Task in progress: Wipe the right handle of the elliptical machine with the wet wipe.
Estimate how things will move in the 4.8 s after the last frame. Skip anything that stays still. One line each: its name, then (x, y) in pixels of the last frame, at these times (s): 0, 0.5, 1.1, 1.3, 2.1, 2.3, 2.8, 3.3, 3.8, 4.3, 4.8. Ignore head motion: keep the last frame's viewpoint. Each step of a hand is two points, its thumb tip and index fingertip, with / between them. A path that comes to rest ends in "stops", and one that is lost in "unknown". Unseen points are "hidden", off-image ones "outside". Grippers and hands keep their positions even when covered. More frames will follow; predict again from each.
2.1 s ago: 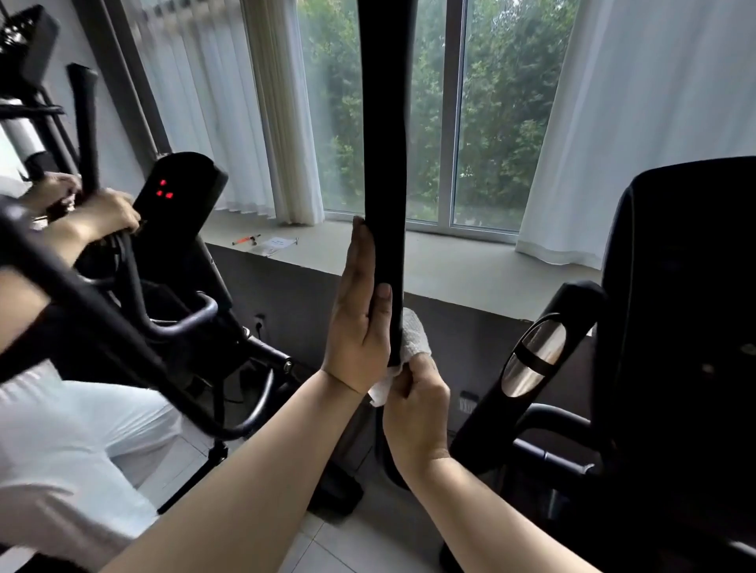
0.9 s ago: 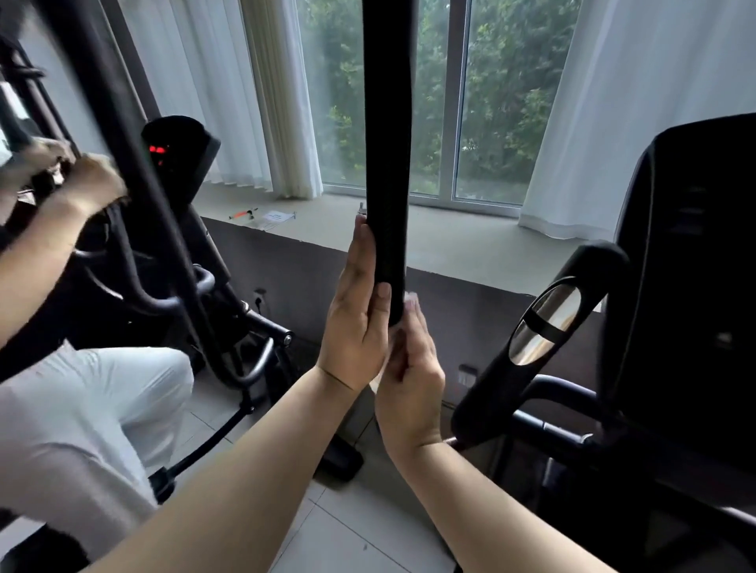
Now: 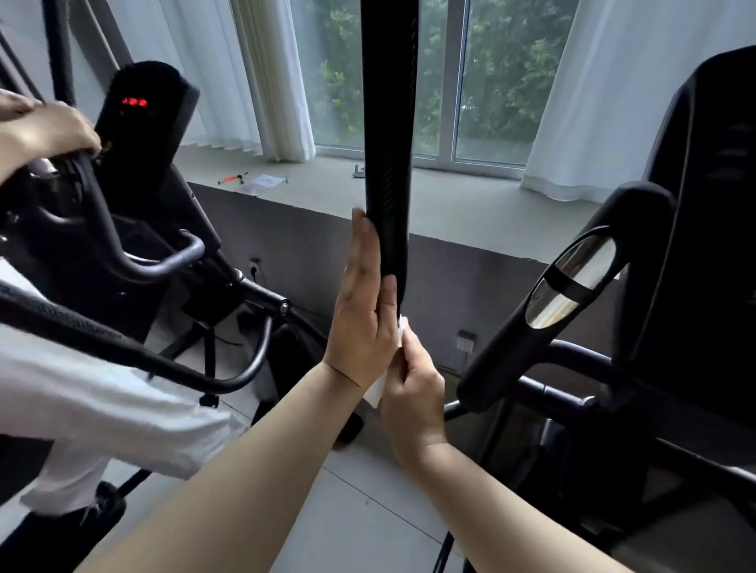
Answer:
white wet wipe: (400, 333) (400, 334) (395, 340) (396, 319) (395, 336) (387, 386) (386, 409) (397, 343) (394, 339) (395, 378) (397, 379)
left hand: (384, 272)/(359, 221) (383, 311)/(361, 263) (375, 310)/(358, 263) (382, 293)/(354, 244) (383, 311)/(352, 266) (381, 319)/(351, 277) (381, 330)/(351, 289) (395, 338)/(385, 305) (388, 334)/(382, 305) (381, 348)/(360, 308) (384, 358)/(360, 320)
right hand: (395, 343)/(399, 314) (398, 353)/(402, 319) (391, 350)/(396, 317) (399, 333)/(406, 298) (396, 355)/(403, 323) (388, 377)/(389, 352) (391, 394)/(390, 367) (399, 357)/(407, 325) (396, 348)/(406, 309) (394, 382)/(397, 346) (390, 397)/(399, 362)

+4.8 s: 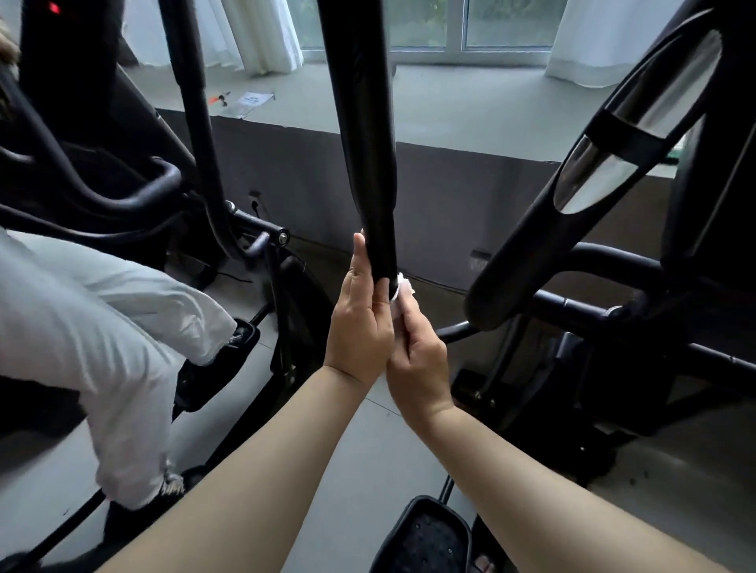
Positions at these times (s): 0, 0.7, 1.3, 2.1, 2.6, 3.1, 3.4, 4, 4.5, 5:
white wet wipe: (398, 301) (397, 313) (399, 329) (427, 330) (445, 324) (425, 332) (445, 324) (439, 329) (397, 323) (387, 259)
left hand: (381, 278)/(350, 237) (382, 295)/(355, 257) (382, 307)/(357, 273) (385, 315)/(363, 283) (385, 316)/(364, 285) (388, 321)/(365, 292) (388, 322)/(367, 294) (391, 324)/(372, 295) (387, 318)/(373, 292) (378, 283)/(374, 260)
right hand: (392, 320)/(400, 282) (394, 315)/(396, 286) (401, 336)/(398, 304) (422, 343)/(418, 320) (441, 348)/(430, 322) (430, 346)/(421, 319) (452, 351)/(434, 319) (434, 341)/(428, 321) (402, 326)/(392, 295) (386, 255)/(392, 225)

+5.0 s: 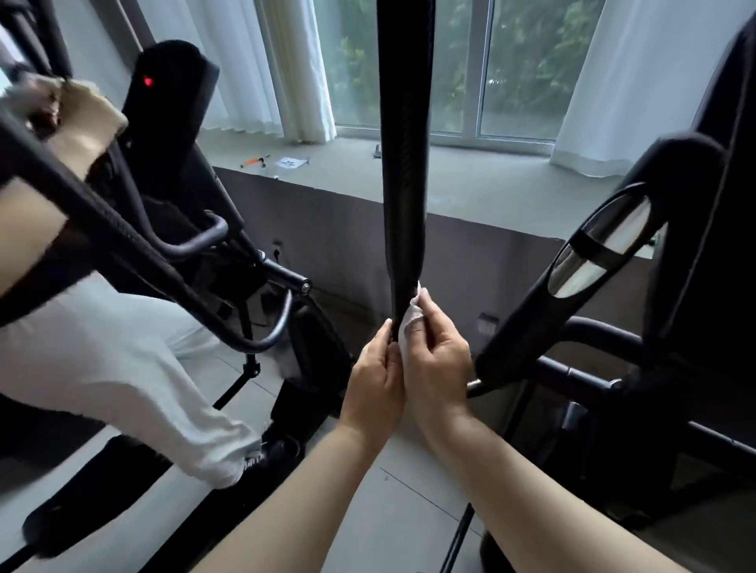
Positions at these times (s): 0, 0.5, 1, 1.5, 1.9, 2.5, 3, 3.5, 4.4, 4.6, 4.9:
white wet wipe: (411, 317) (418, 305) (388, 235) (399, 159) outside outside outside outside outside (388, 61) (388, 30)
left hand: (401, 337)/(397, 316) (393, 309)/(401, 286) (376, 243)/(407, 235) (388, 184)/(384, 145) outside outside outside (380, 34)/outside (376, 2)/outside (381, 90)/(394, 60) (380, 63)/(387, 23)
right hand: (411, 313)/(417, 288) (411, 315)/(415, 293) (386, 284)/(378, 231) (418, 170)/(422, 84) outside outside outside outside outside outside outside

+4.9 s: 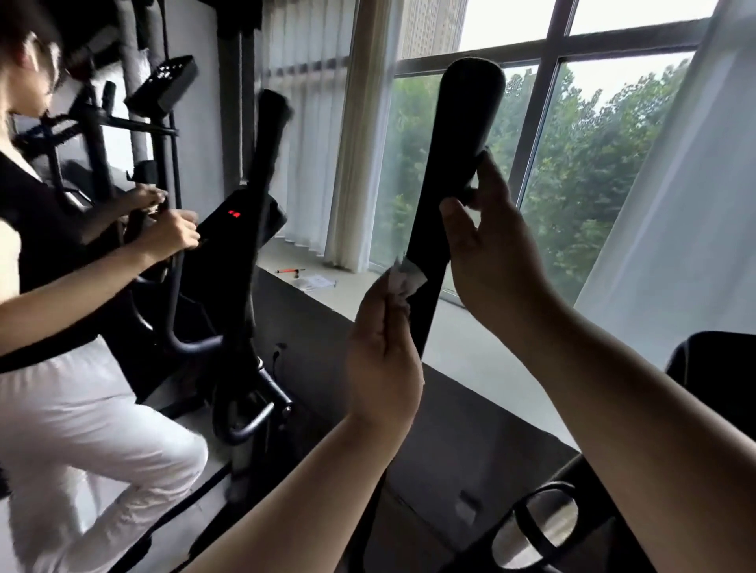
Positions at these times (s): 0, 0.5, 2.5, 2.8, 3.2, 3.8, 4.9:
white wet wipe: (404, 281) (396, 305) (382, 394) (391, 365) (403, 314) (425, 208) (432, 141)
left hand: (392, 301)/(405, 275) (387, 325)/(396, 299) (367, 414)/(368, 368) (375, 382)/(379, 338) (388, 325)/(398, 289) (413, 226)/(416, 174) (421, 171)/(424, 109)
right hand: (451, 200)/(478, 139) (446, 211)/(485, 146) (411, 314)/(440, 270) (412, 354)/(437, 305) (425, 324)/(436, 284) (445, 220)/(456, 182) (466, 142)/(506, 76)

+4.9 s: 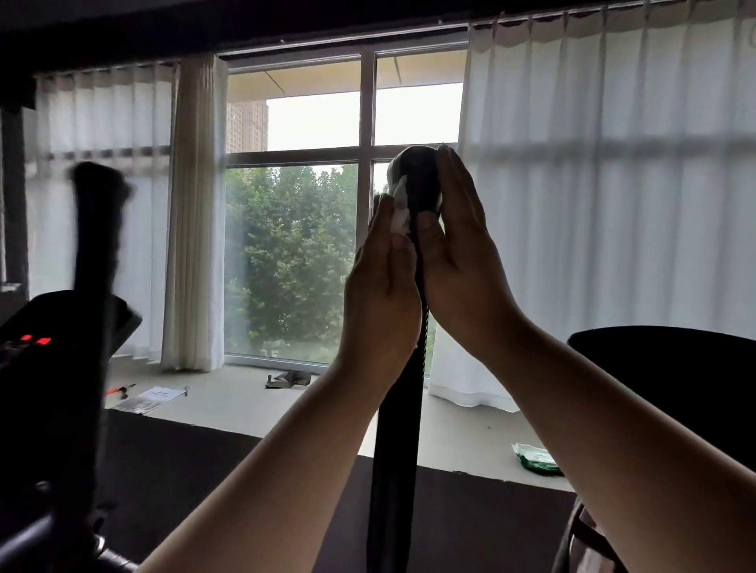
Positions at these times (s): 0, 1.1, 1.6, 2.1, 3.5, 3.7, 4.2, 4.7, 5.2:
white wet wipe: (400, 210) (399, 189) (395, 209) (396, 224) (381, 339) (383, 335) (382, 401) (378, 436) (379, 422)
left hand: (392, 237)/(389, 184) (395, 202)/(387, 163) (393, 243)/(392, 200) (391, 260)/(388, 213) (381, 366)/(382, 327) (382, 352)/(383, 313) (381, 424)/(379, 377) (378, 459)/(376, 408) (378, 439)/(378, 398)
right hand: (429, 210)/(446, 161) (428, 224)/(443, 169) (422, 223)/(438, 163) (425, 228)/(435, 171) (424, 272)/(435, 221) (418, 291)/(433, 241) (416, 327)/(430, 277) (410, 359)/(426, 309) (408, 370)/(430, 323)

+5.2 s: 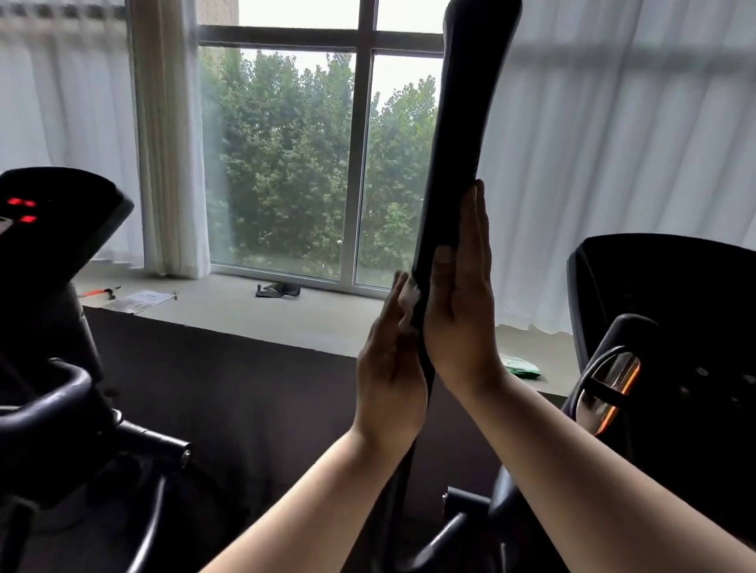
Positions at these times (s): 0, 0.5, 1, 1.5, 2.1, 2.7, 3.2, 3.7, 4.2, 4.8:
white wet wipe: (409, 299) (405, 316) (400, 342) (394, 369) (383, 426) (388, 413) (392, 430) (391, 444) (390, 462) (384, 453)
left hand: (409, 312)/(406, 278) (405, 329)/(407, 294) (402, 365)/(405, 327) (395, 403)/(397, 367) (386, 450)/(394, 420) (388, 429)/(386, 390) (391, 448)/(388, 403) (390, 463)/(384, 423) (390, 474)/(376, 434) (387, 462)/(381, 426)
right hand: (447, 246)/(471, 201) (442, 273)/(466, 229) (435, 303)/(459, 259) (432, 322)/(454, 276) (428, 338)/(452, 295) (426, 355)/(450, 310) (421, 369)/(450, 324) (416, 387)/(444, 342) (416, 410)/(443, 363) (415, 430)/(440, 380)

